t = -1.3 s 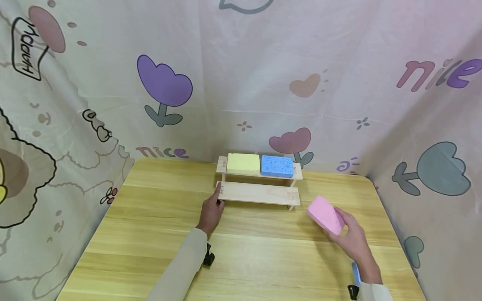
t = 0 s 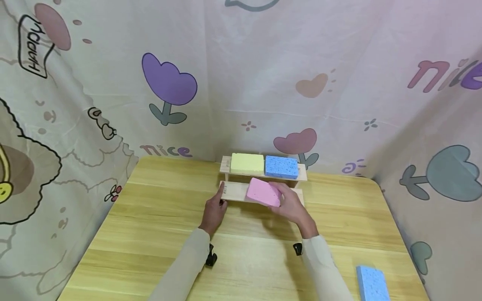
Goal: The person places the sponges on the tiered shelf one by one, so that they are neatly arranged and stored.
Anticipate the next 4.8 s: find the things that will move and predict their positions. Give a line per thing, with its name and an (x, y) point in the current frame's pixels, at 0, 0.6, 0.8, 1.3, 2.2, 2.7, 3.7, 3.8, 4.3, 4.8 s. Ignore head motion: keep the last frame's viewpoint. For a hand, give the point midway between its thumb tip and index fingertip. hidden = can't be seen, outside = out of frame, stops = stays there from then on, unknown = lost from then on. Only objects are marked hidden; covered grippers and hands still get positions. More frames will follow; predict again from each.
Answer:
pink sponge: (264, 192) (248, 191) (246, 190) stops
right hand: (264, 197) (248, 195) (245, 194) (243, 193) (241, 194) (241, 194) (265, 199) (269, 200) (289, 209) (314, 224)

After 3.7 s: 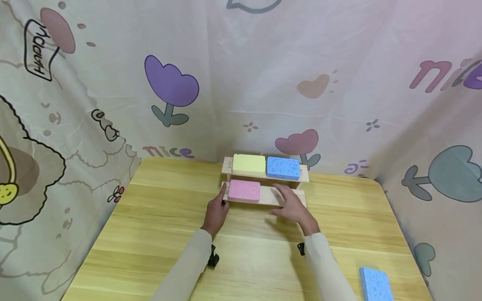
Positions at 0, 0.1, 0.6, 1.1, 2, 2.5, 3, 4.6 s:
right hand: (267, 199) (271, 201) (291, 209) (316, 225) (375, 269) (376, 297) outside outside

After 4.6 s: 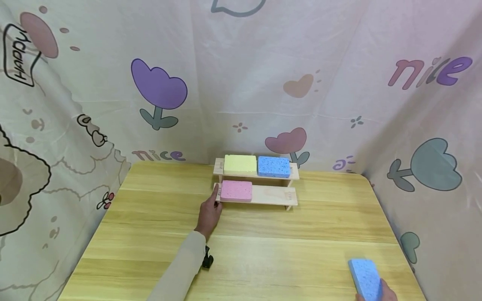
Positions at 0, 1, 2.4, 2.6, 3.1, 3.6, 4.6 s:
blue sponge: (366, 279) (347, 259) (299, 205) (292, 201) (279, 195) (271, 193) (268, 192)
right hand: (365, 298) (350, 268) (302, 211) (294, 206) (281, 199) (274, 196) (269, 196)

